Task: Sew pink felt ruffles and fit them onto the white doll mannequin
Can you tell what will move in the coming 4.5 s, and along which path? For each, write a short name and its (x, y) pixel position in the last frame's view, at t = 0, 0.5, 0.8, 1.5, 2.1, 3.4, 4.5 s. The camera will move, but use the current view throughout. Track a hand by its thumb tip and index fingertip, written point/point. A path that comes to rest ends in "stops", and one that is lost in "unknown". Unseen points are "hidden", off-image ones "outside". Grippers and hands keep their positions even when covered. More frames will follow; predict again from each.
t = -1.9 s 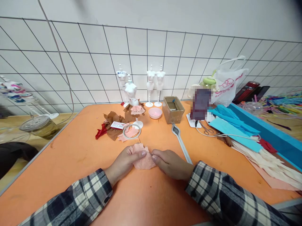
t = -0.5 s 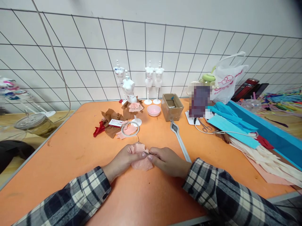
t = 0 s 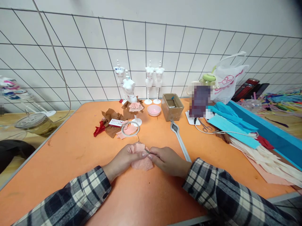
pink fabric piece: (142, 157) (141, 157) (139, 154) (131, 146) (133, 143) (145, 162) (145, 162)
black thread snips: (148, 151) (148, 151) (156, 143) (164, 141) (164, 141) (163, 141) (164, 145)
left hand: (147, 154)/(148, 153) (147, 153)/(149, 153) (144, 149)/(146, 149) (131, 139)/(133, 137) (141, 145)/(140, 146) (143, 165)/(148, 168) (144, 165)/(149, 171)
right hand: (148, 157)/(152, 161) (149, 156)/(152, 161) (154, 148)/(157, 148) (151, 162)/(146, 164) (178, 100)/(173, 93) (168, 140)/(163, 134) (169, 155)/(164, 145)

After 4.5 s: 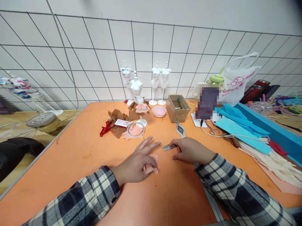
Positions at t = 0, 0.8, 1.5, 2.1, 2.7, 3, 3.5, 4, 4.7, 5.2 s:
pink fabric piece: (152, 164) (153, 166) (159, 153) (157, 153) (157, 154) (157, 153) (155, 152) (155, 153) (155, 152) (155, 144)
black thread snips: (170, 147) (166, 141) (169, 140) (169, 140) (169, 140) (169, 140) (169, 140) (170, 141) (170, 141) (168, 139)
left hand: (151, 167)/(156, 174) (153, 171)/(158, 175) (161, 156)/(160, 159) (157, 154)/(159, 158) (160, 157)/(158, 158) (160, 155)/(160, 157) (158, 152)/(160, 154) (158, 152)/(160, 155) (158, 153)/(160, 156) (152, 147)/(158, 141)
right hand: (175, 157)/(170, 147) (169, 147)/(166, 149) (171, 147)/(166, 146) (175, 139)/(170, 139) (174, 138)/(171, 134) (174, 139)/(168, 134) (175, 136)/(171, 134) (174, 138)/(172, 138) (174, 138)/(170, 140) (174, 142)/(171, 132)

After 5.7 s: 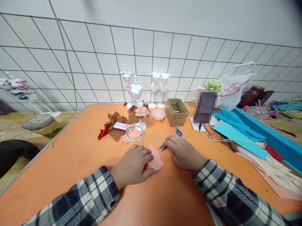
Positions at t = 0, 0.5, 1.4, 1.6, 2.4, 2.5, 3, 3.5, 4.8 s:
pink fabric piece: (155, 158) (154, 153) (154, 152) (155, 153) (155, 153) (156, 152) (155, 153) (155, 154) (155, 158)
black thread snips: (164, 146) (166, 143) (169, 137) stops
left hand: (156, 169)/(153, 162) (154, 158)/(150, 156) (154, 163)/(153, 165) (152, 160)/(152, 163) (152, 158)/(152, 161) (151, 159)/(151, 161) (152, 157)/(152, 160) (152, 157)/(152, 159) (157, 162)/(157, 155)
right hand: (172, 152)/(163, 149) (160, 144)/(158, 142) (159, 159)/(159, 161) (161, 159)/(160, 161) (163, 156)/(160, 158) (162, 156)/(162, 160) (162, 157)/(161, 159) stops

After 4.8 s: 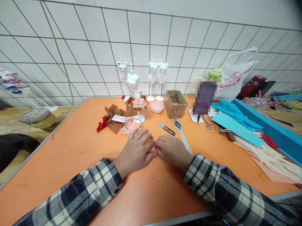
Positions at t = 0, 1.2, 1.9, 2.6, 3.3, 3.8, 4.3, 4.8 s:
pink fabric piece: (153, 149) (156, 143) (157, 144) (152, 135) (154, 137) (157, 138) (154, 138) (158, 156)
black thread snips: (167, 129) (167, 128) (163, 129) (160, 129) stops
left hand: (155, 152)/(155, 145) (150, 145)/(151, 146) (152, 146)/(153, 147) (150, 140)/(149, 141) (151, 141)/(152, 142) (152, 142)/(153, 144) (150, 141)/(150, 143) (148, 152)/(153, 154)
right hand: (157, 147)/(159, 148) (165, 133)/(162, 129) (166, 125)/(166, 127) (151, 142)/(156, 135) (151, 141)/(153, 142) (152, 141)/(154, 142) (151, 141)/(152, 141) (152, 151)/(153, 150)

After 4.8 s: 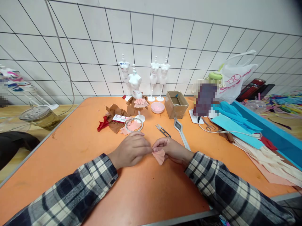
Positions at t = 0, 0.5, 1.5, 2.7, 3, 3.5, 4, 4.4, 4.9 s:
pink fabric piece: (159, 156) (157, 148) (155, 135) (155, 137) (156, 140) (156, 139) (154, 139) (154, 145) (152, 147)
left hand: (149, 152)/(153, 154) (149, 149)/(151, 151) (149, 138)/(149, 140) (152, 141)/(152, 143) (153, 142)/(153, 146) (155, 144)/(155, 147) (151, 140)/(152, 141) (155, 144)/(153, 146) (154, 144)/(153, 148)
right hand: (153, 151)/(153, 150) (155, 148)/(155, 150) (152, 140)/(151, 143) (153, 144)/(152, 141) (152, 143)/(155, 144) (153, 146)/(154, 136) (153, 143)/(156, 142) (153, 143)/(155, 141) (154, 143)/(153, 143)

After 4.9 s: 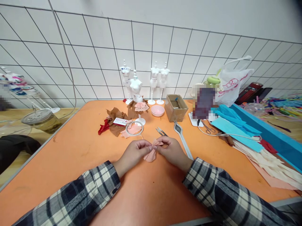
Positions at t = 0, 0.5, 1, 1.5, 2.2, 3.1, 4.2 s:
pink fabric piece: (152, 151) (150, 150) (153, 151) (153, 149) (154, 150) (149, 146) (144, 108)
left hand: (155, 148)/(153, 151) (151, 144)/(153, 146) (154, 147)/(155, 148) (156, 148)/(155, 146) (154, 147)/(153, 152) (157, 150)/(153, 151) (140, 118)/(140, 118)
right hand: (154, 146)/(154, 147) (159, 150)/(150, 148) (152, 149)/(151, 144) (156, 145)/(154, 145) (154, 145)/(157, 146) (154, 143)/(153, 143) (144, 105)/(144, 105)

